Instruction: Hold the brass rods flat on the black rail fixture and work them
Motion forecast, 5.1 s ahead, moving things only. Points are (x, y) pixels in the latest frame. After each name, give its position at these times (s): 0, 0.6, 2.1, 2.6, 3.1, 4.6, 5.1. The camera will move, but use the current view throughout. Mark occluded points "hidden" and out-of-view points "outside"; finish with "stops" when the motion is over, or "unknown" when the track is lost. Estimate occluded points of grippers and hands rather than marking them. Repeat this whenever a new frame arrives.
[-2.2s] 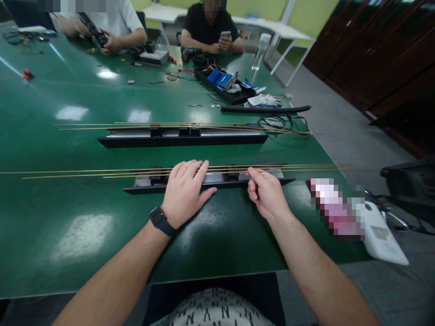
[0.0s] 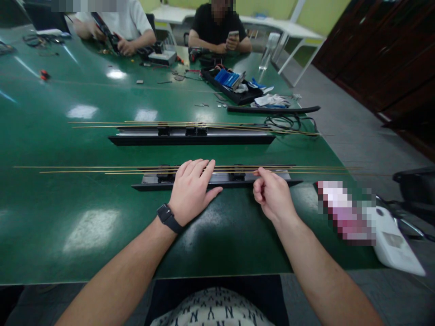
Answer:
thin brass rod: (254, 173) (251, 173) (242, 172) (239, 172) (236, 173) (229, 173) (227, 173)

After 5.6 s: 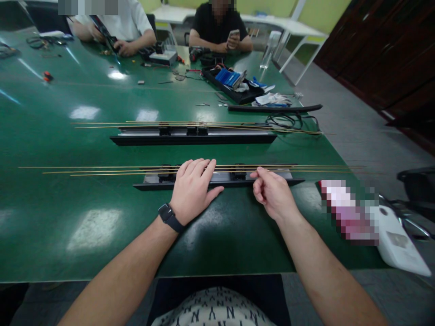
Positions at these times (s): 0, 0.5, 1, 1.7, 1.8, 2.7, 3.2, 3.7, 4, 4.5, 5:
thin brass rod: (226, 172) (224, 173) (221, 172) (215, 171) (214, 171) (212, 172) (211, 171) stops

